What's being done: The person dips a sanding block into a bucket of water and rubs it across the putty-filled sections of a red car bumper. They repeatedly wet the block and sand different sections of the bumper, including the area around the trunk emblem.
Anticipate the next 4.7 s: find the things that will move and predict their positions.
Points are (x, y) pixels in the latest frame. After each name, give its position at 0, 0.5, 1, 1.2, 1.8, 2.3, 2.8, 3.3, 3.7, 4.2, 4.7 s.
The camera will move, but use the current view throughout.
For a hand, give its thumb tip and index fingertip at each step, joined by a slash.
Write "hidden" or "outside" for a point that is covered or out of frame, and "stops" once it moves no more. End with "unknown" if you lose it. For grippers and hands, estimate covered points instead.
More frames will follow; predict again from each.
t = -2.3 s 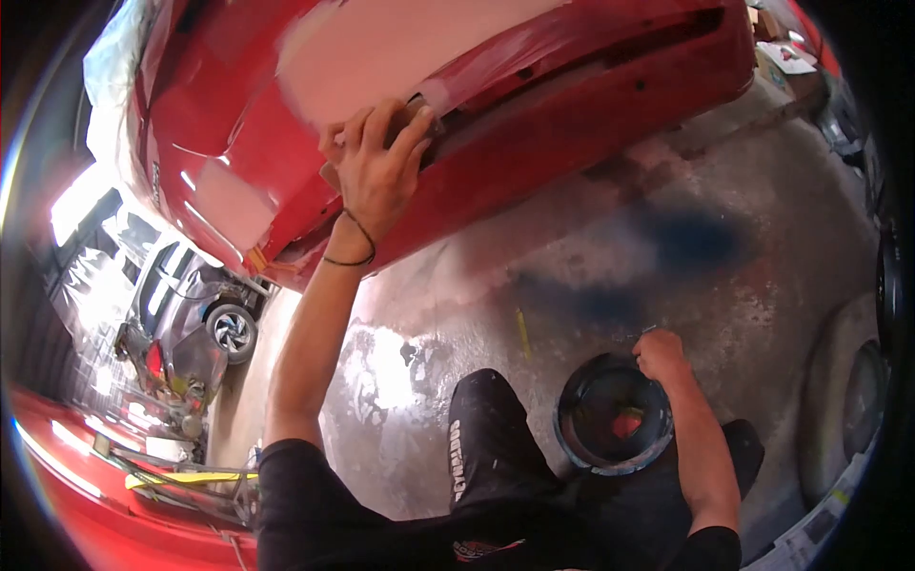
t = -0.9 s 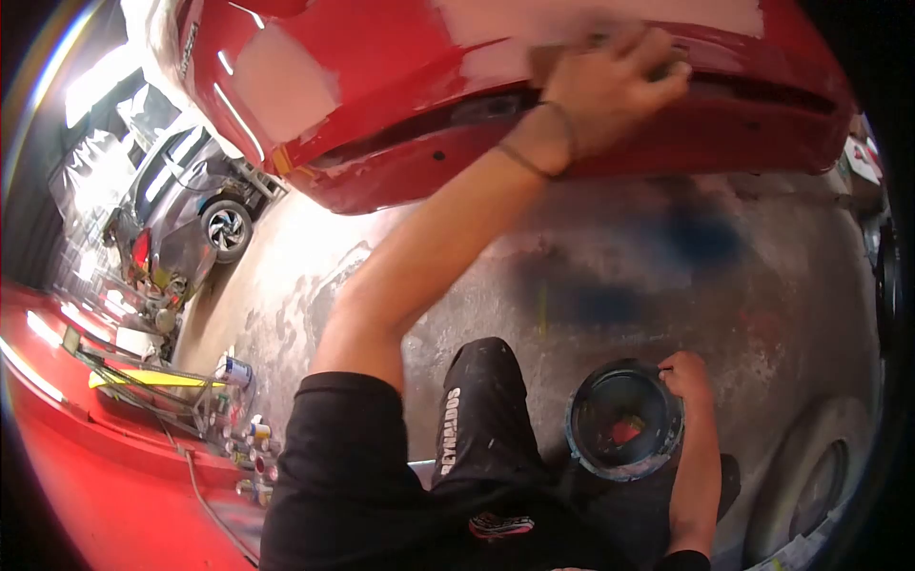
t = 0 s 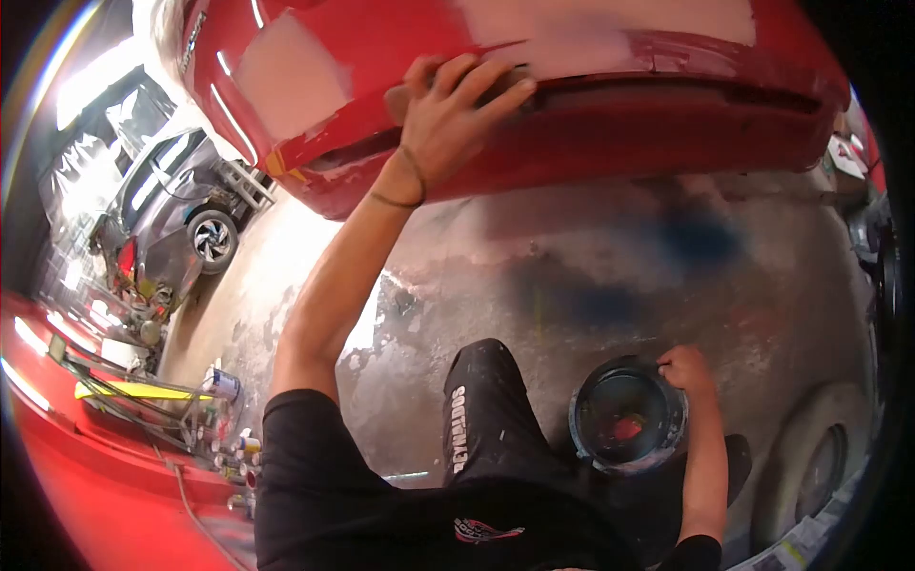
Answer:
sanding block wrapped in sandpaper: (455, 97) (460, 83) (481, 69) (591, 36) (658, 43) (669, 44) (640, 36) (476, 62) (464, 65) (469, 45) (512, 51)
left hand: (491, 107)/(525, 92) (499, 100)/(531, 79) (509, 95)/(541, 76) (640, 69)/(674, 52) (705, 76)/(733, 67) (715, 78)/(742, 67) (689, 65)/(721, 55) (501, 83)/(538, 57) (502, 88)/(528, 60) (521, 95)/(564, 80) (550, 99)/(599, 83)

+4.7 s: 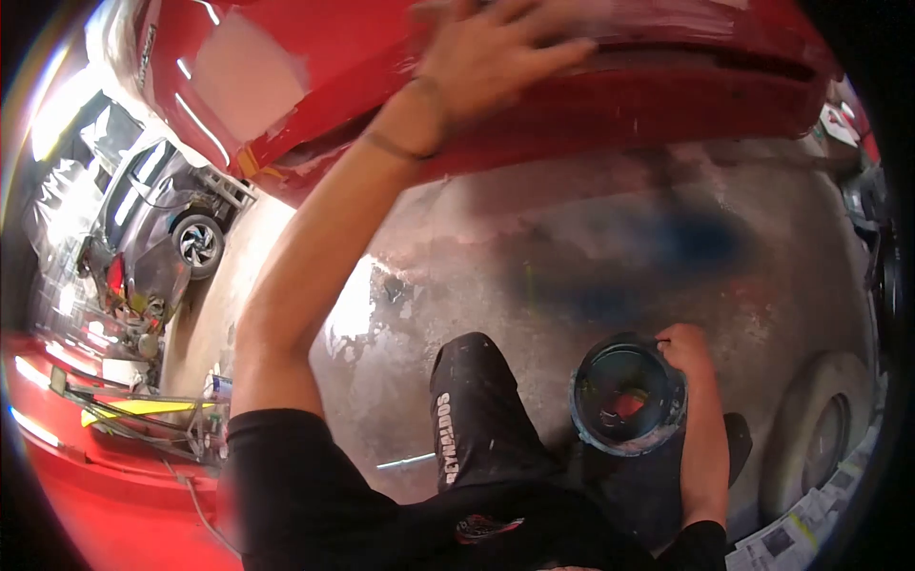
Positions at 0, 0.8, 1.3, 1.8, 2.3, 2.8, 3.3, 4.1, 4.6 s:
sanding block wrapped in sandpaper: (479, 20) (405, 61) (386, 66) (375, 76) (438, 27) (576, 6) outside (596, 14) outside
left hand: (527, 70)/(581, 49) (445, 81)/(496, 51) (434, 80)/(469, 51) (413, 85)/(452, 57) (474, 54)/(510, 25) (648, 33)/(681, 19) (642, 21)/(673, 5) (632, 43)/(670, 30) (630, 33)/(665, 16)
right hand: (661, 347)/(659, 337) (618, 391)/(622, 386) (474, 9)/(500, 36) (695, 224)/(685, 198) (637, 328)/(642, 327) (640, 323)/(650, 338) stops

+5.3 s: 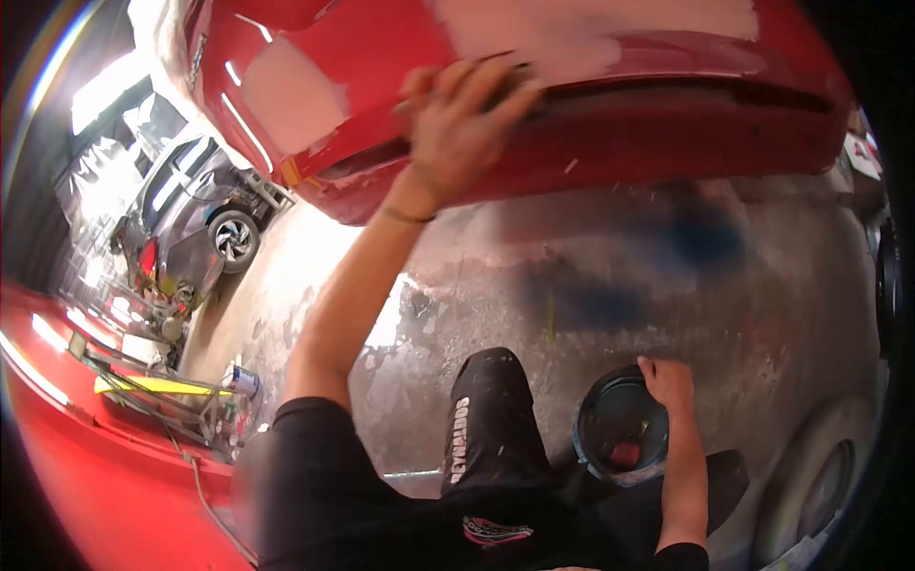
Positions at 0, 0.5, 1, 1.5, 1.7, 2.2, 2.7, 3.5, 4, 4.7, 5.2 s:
sanding block wrapped in sandpaper: (466, 89) (527, 78) (592, 76) (607, 74) (450, 102) (488, 58) (546, 61) (650, 36) (637, 38) (721, 59) (674, 72)
left hand: (498, 114)/(532, 91) (561, 101)/(601, 80) (621, 104)/(658, 88) (666, 97)/(689, 72) (490, 115)/(515, 90) (529, 86)/(564, 64) (604, 80)/(637, 65) (699, 70)/(733, 60) (694, 65)/(724, 54) (755, 93)/(775, 78) (718, 95)/(741, 78)

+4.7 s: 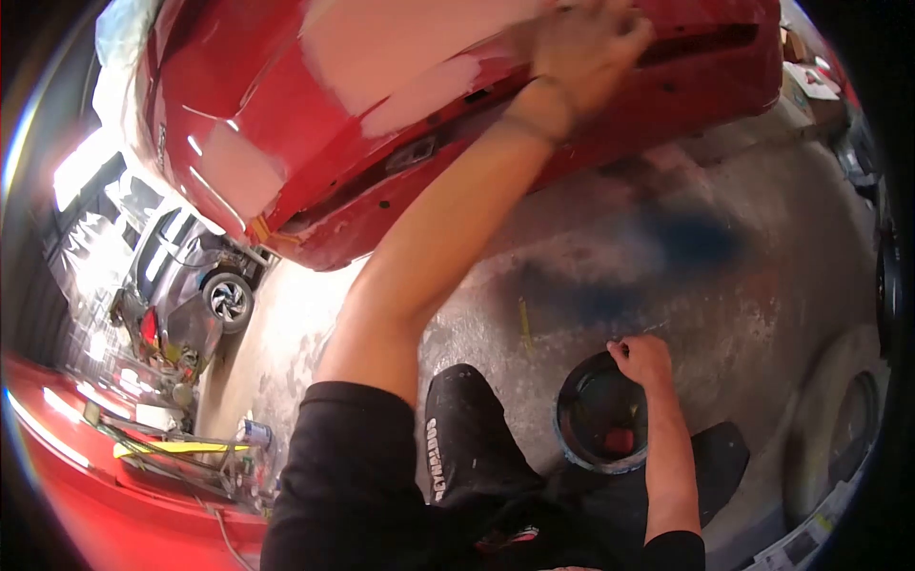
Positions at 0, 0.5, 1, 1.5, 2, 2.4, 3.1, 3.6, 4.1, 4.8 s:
sanding block wrapped in sandpaper: (572, 29) (528, 61) (459, 236) (554, 347) (630, 409) (617, 442) outside outside (426, 18) (466, 14)
left hand: (618, 46)/(636, 21) (577, 65)/(595, 38) (476, 246)/(462, 218) (533, 321)/(552, 296) (603, 361)/(606, 350) (595, 347)/(601, 351) (606, 347)/(591, 358) stops
right hand: (612, 345)/(624, 350) (611, 343)/(624, 349) (607, 331)/(614, 324) (579, 320)/(541, 329) (614, 398)/(629, 406) (620, 433)/(623, 422) outside outside (460, 18)/(414, 17) (506, 14)/(461, 10)

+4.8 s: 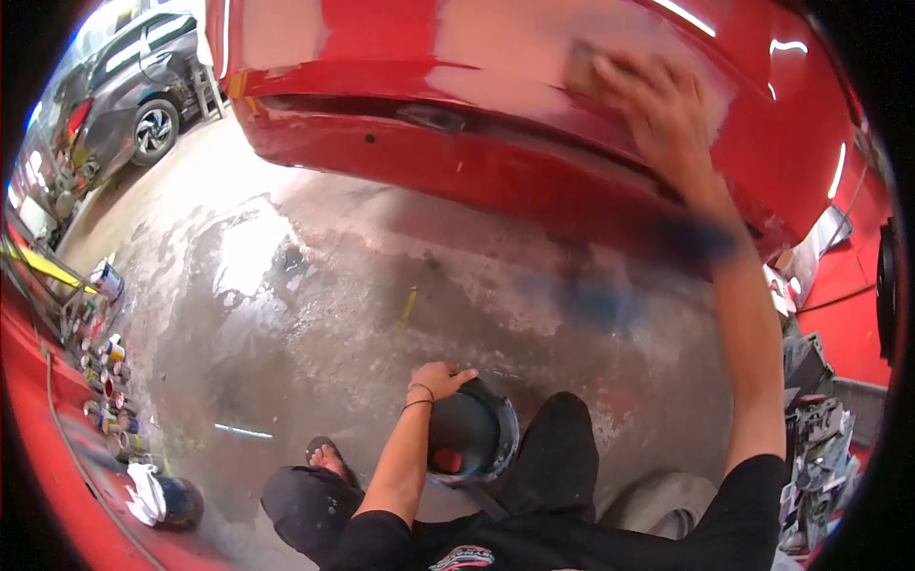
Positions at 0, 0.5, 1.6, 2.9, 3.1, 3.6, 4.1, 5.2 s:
sanding block wrapped in sandpaper: (603, 77) (608, 32) (614, 58) (603, 50) (661, 81) (692, 111) (635, 32) (678, 35)
left hand: (476, 374)/(456, 376) (475, 371)/(457, 371) (474, 372)/(454, 374) (475, 380)/(459, 374) (445, 382)/(435, 384) (435, 379)/(415, 384) (434, 390)/(421, 380) (463, 380)/(464, 375)
right hand: (626, 102)/(606, 73) (627, 54)/(613, 22) (642, 78)/(628, 48) (632, 70)/(611, 32) (673, 103)/(665, 71) (698, 133)/(696, 105) (654, 54)/(637, 19) (686, 62)/(680, 33)

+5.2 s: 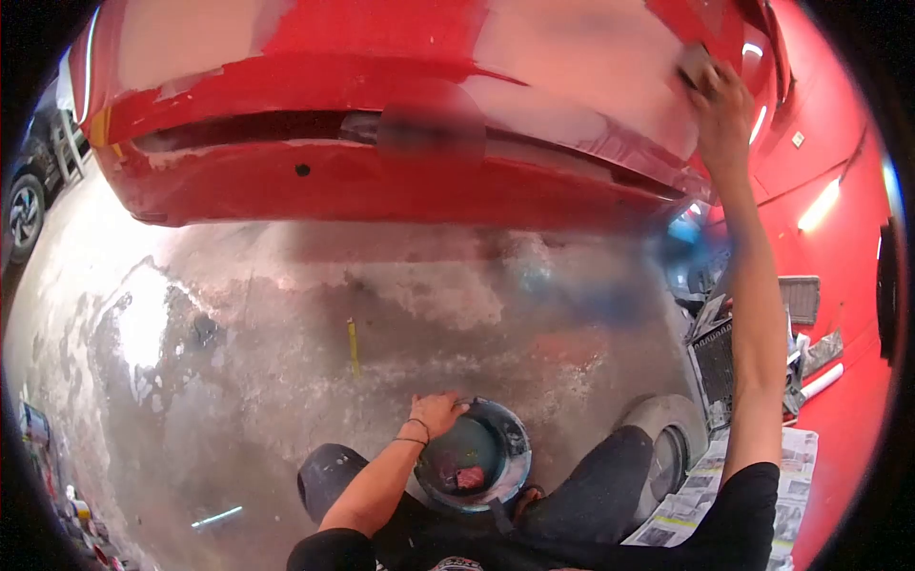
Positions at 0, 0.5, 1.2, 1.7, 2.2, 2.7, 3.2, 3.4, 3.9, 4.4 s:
sanding block wrapped in sandpaper: (696, 67) (643, 32) (578, 7) (465, 13) (328, 54) (413, 49) (623, 37) (609, 101) (639, 97) (663, 117)
right hand: (696, 90)/(703, 68) (650, 56)/(652, 32) (564, 10)/outside outside (381, 54)/(360, 15) (469, 75)/(454, 32) (593, 4)/outside (618, 127)/(616, 104) (641, 123)/(646, 97) (662, 139)/(667, 121)

